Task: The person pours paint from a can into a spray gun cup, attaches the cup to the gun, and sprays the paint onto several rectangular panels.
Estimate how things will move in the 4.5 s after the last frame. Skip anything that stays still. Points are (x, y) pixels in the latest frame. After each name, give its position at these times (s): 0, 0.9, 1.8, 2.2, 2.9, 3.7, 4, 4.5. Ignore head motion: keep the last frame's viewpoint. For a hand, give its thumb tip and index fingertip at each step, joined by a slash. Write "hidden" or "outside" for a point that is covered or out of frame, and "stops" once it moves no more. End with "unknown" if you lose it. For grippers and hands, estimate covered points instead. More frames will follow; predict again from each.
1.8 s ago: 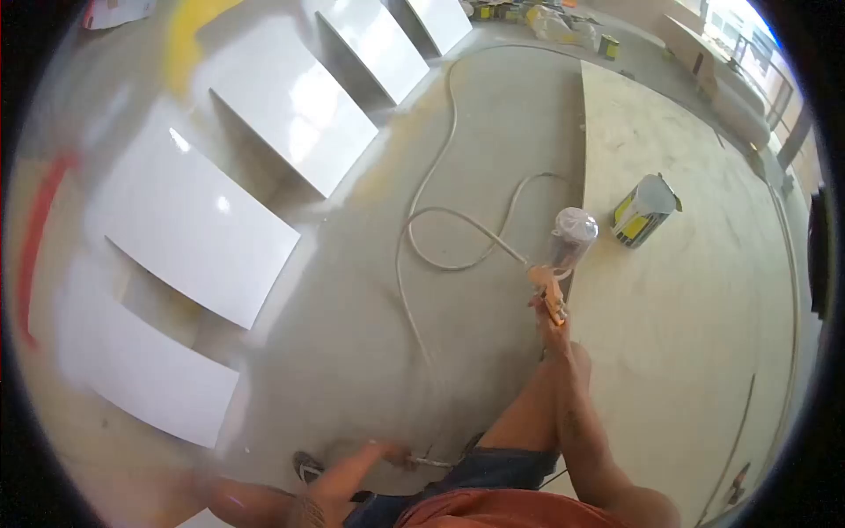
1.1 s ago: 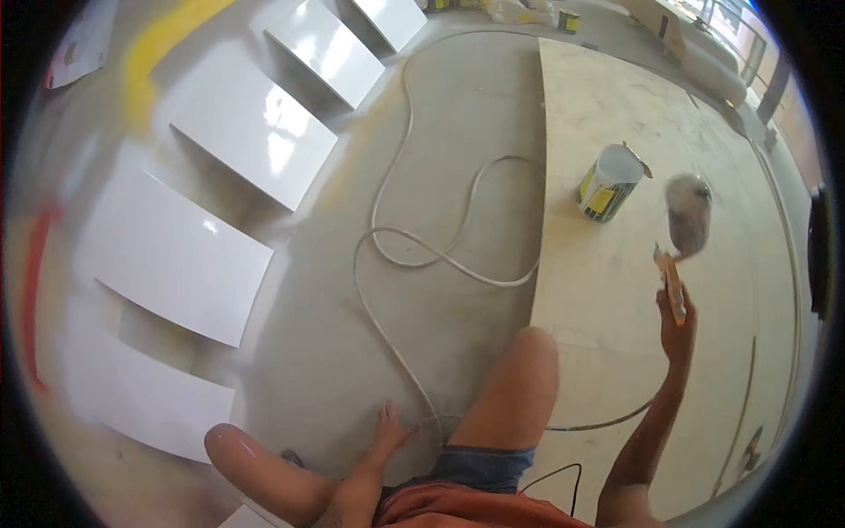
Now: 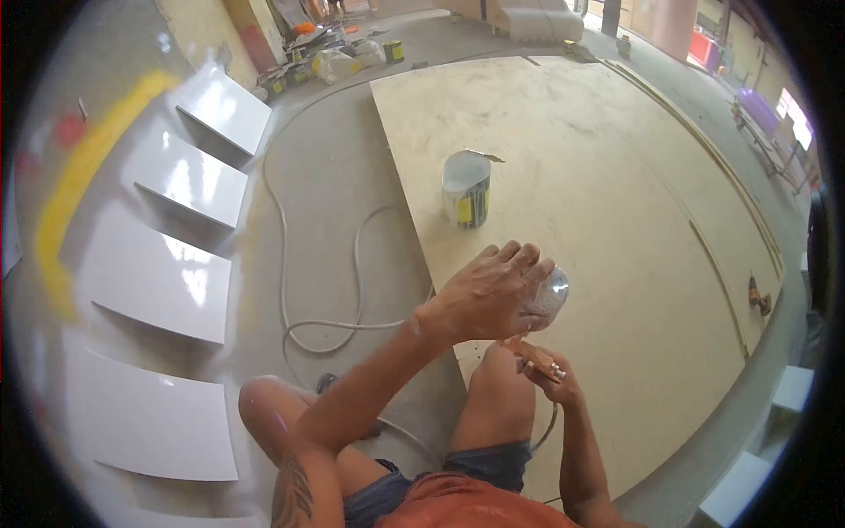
orange spray gun with metal cup: (531, 343) (534, 340) (536, 339) (536, 318) (517, 329) (513, 332) stops
open paint can with yellow label: (466, 189) (466, 189) (468, 186) (462, 187) (490, 222) (508, 217) (513, 218) (520, 218)
round spray cup lid: (544, 284) (492, 305) (495, 327) stops
long air hose: (291, 327) (305, 318) stops
left hand: (542, 323)/(548, 259) (489, 277)/(494, 296) (461, 162)/(469, 155) (446, 173)/(455, 156) (464, 217)/(462, 190) (470, 218)/(470, 186) (474, 220)/(472, 186) (477, 221)/(477, 185)
right hand: (525, 369)/(523, 356) (525, 363)/(528, 347) (530, 352)/(533, 339) (533, 343)/(537, 327) (518, 355)/(516, 342) stops

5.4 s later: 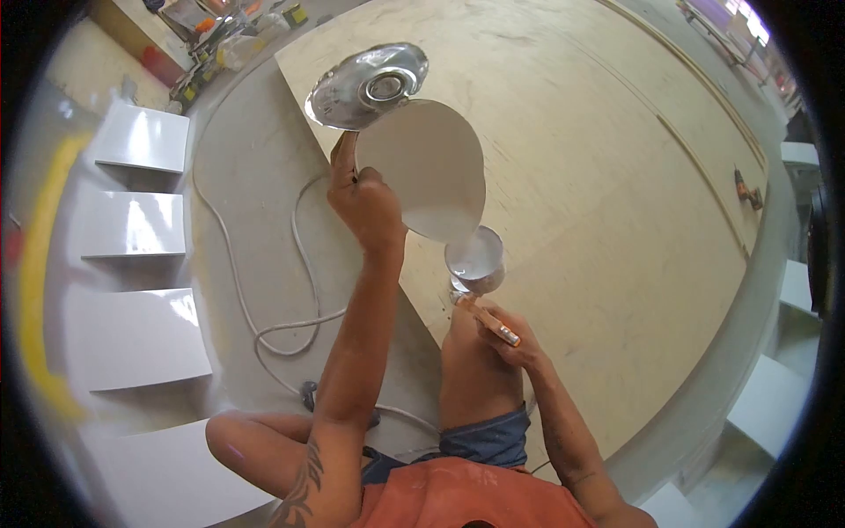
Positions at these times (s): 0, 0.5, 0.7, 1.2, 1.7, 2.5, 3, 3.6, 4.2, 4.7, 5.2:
orange spray gun with metal cup: (475, 301) (467, 296) (470, 294) (491, 304) (511, 329) (523, 315) (519, 367) (457, 401) (447, 503) outside outside
open paint can with yellow label: (420, 165) (399, 179) (413, 188) (415, 180) (484, 146) stops
round spray cup lid: (461, 282) (461, 282) (461, 282) (461, 282) (461, 282) (382, 267) (428, 392) (281, 497) outside hidden hidden
long air hose: (259, 335) (259, 335) (259, 335) (259, 335) (259, 335) (251, 350) (252, 363) (256, 380) (407, 291) (418, 367) (454, 420)
left hand: (371, 170)/(359, 125) (358, 179)/(352, 169) (370, 178)/(368, 174) (378, 174)/(370, 162) (393, 216)/(387, 210) (396, 286)/(370, 244) (500, 439)/(343, 395) outside/(223, 510) unknown
right hand: (482, 330)/(479, 316) (482, 336)/(475, 319) (479, 337)/(478, 323) (499, 349)/(496, 327) (504, 354)/(499, 331) (513, 357)/(514, 333) (490, 398)/(489, 386) (451, 438)/(445, 425) (484, 510)/(455, 494) outside outside

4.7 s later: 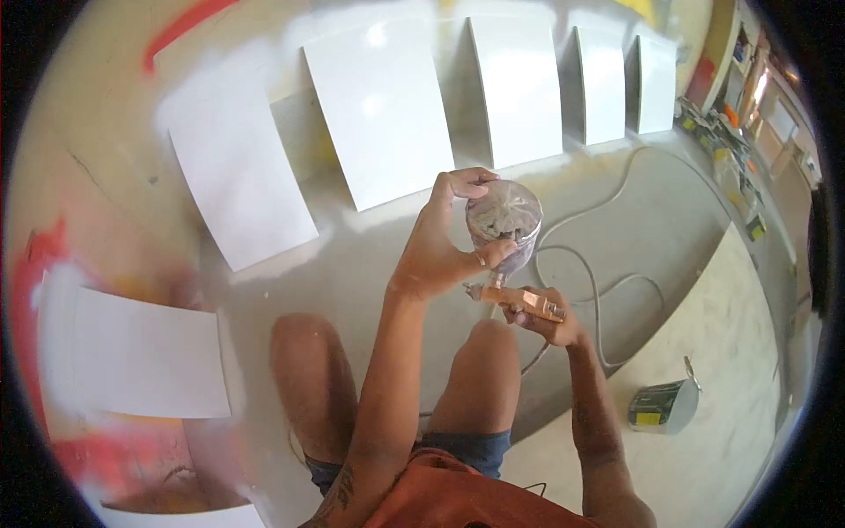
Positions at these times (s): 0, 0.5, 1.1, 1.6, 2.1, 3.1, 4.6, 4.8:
orange spray gun with metal cup: (504, 281) (498, 287) (475, 230) (323, 269) (317, 264) (325, 159) (352, 89) (354, 80)
round spray cup lid: (504, 213) (540, 284) (509, 135) (273, 229) (272, 226) (305, 106) (344, 39) (351, 29)
long air hose: (544, 350) (489, 385) (481, 407) (461, 420) (452, 405) (414, 320) (356, 271) (364, 266)
left hand: (514, 254)/(487, 194) (520, 266)/(476, 223) (433, 388)/(403, 363) (427, 467)/(430, 461) (417, 461)/(418, 463) (395, 384)/(392, 389) (322, 378)/(329, 384) (343, 368)/(348, 376)
right hand: (517, 322)/(509, 307) (507, 327)/(488, 309) (494, 290)/(472, 278) (322, 291)/(331, 295) (315, 286)/(325, 290) (319, 188)/(332, 198) (342, 121)/(348, 130) (347, 114)/(350, 123)

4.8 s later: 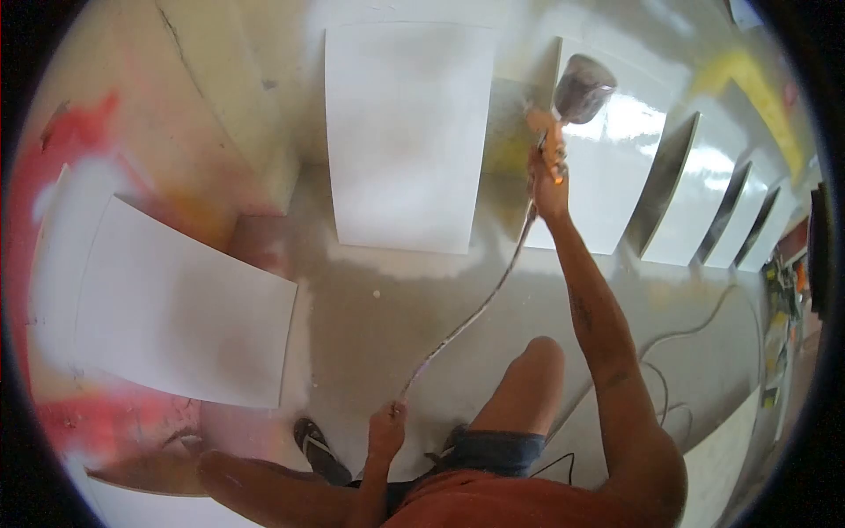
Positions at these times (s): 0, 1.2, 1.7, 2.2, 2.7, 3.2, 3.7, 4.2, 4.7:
orange spray gun with metal cup: (556, 123) (544, 204) (516, 274) (424, 247) (357, 218) (337, 216) (340, 214) (277, 162) (222, 86)
round spray cup lid: (591, 71) (557, 147) (529, 215) (380, 186) (314, 200) (300, 200) (304, 194) (250, 129) (256, 127)
long air hose: (469, 321) (454, 353) (439, 409) (437, 393) (435, 360) (420, 343) (418, 338) (384, 324) (331, 301)
left hand: (399, 406)/(398, 411) (342, 380)/(343, 385) (340, 380)/(331, 374) (346, 465)/(330, 463) (370, 465)/(357, 472) (371, 454)/(366, 472) (370, 451)/(366, 472) stops
right hand: (532, 157)/(530, 168) (528, 234)/(528, 245) (507, 305)/(503, 306) (452, 284)/(446, 275) (376, 234)/(390, 237) (351, 228)/(363, 228) (357, 225)/(362, 227) (293, 180)/(297, 184) (222, 98)/(230, 109)

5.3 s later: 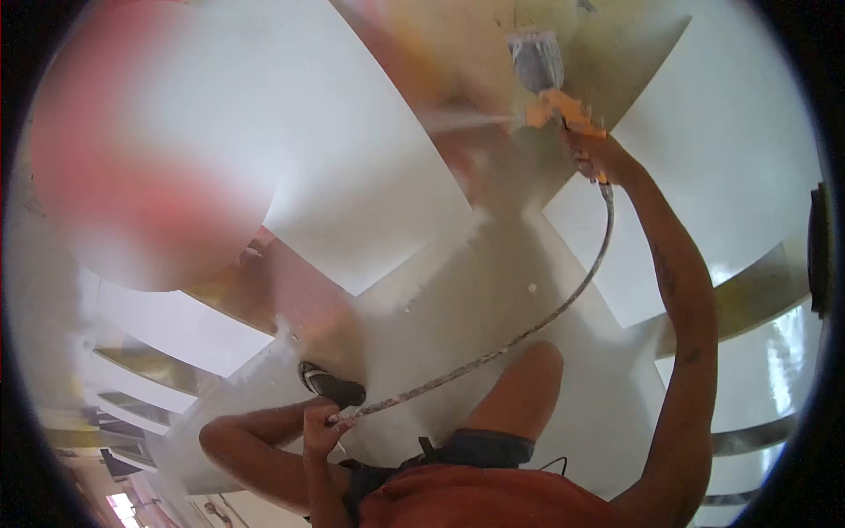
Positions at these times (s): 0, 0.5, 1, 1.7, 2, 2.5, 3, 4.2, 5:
orange spray gun with metal cup: (551, 102) (550, 218) (477, 21) (482, 164) (433, 28) (478, 200) (450, 142) (412, 168) (426, 216)
round spray cup lid: (532, 40) (528, 162) (501, 135) (451, 92) outside (448, 136) (433, 63) (377, 91) (388, 145)
long air hose: (508, 347) (492, 390) (439, 316) (432, 404) (381, 313) (411, 429) (388, 385) (355, 434) (374, 454)
left hand: (353, 422)/(332, 424) (342, 419)/(318, 424) (332, 429)/(312, 438) (308, 418)/(300, 412) (315, 417)/(298, 418) (306, 425)/(292, 421) (299, 421)/(284, 421) (318, 448)/(299, 439) (303, 445)/(287, 439)
right hand: (562, 136)/(572, 146) (557, 242)/(562, 247) (471, 67)/(487, 83) (489, 208)/(498, 215) (422, 89)/(429, 103) (485, 236)/(495, 242) (453, 194)/(462, 200) (423, 208)/(437, 218) (437, 256)/(454, 261)

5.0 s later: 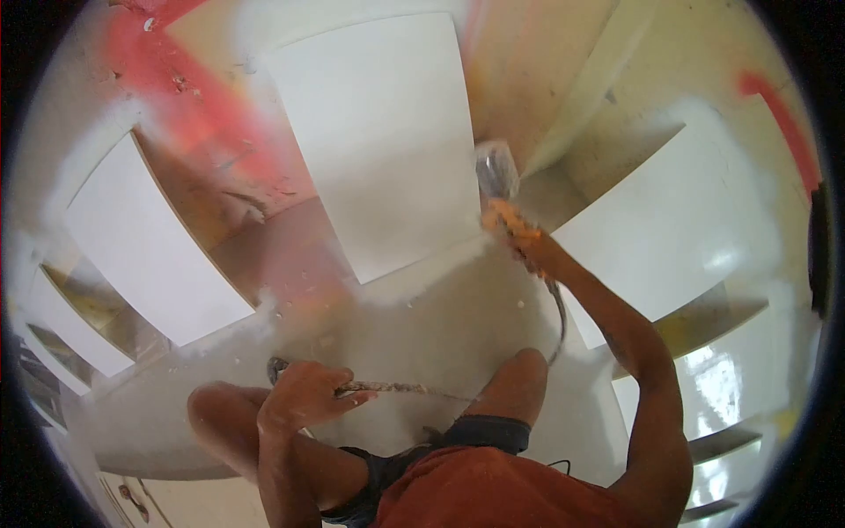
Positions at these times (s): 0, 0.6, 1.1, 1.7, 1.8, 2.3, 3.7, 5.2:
orange spray gun with metal cup: (503, 209) (493, 213) (501, 88) (471, 208) (467, 148) (463, 221) (411, 81) (394, 227)
round spray cup lid: (492, 150) (481, 154) (524, 21) (460, 150) (462, 80) (449, 164) outside (372, 169)
long air hose: (456, 396) (453, 391) (402, 295) (441, 400) (435, 355) (425, 405) (347, 308) (369, 434)
left hand: (371, 396)/(337, 394) (349, 382)/(319, 384) (350, 385)/(317, 388) (335, 385)/(306, 387) (329, 391)/(300, 392) (315, 402)/(285, 399) (304, 396)/(272, 401) (283, 384)/(250, 388)
right hand: (506, 239)/(514, 246) (496, 244)/(498, 245) (477, 135)/(477, 143) (473, 239)/(480, 246) (459, 190)/(468, 199) (465, 256)/(474, 258) (390, 137)/(402, 149) (397, 264)/(409, 270)

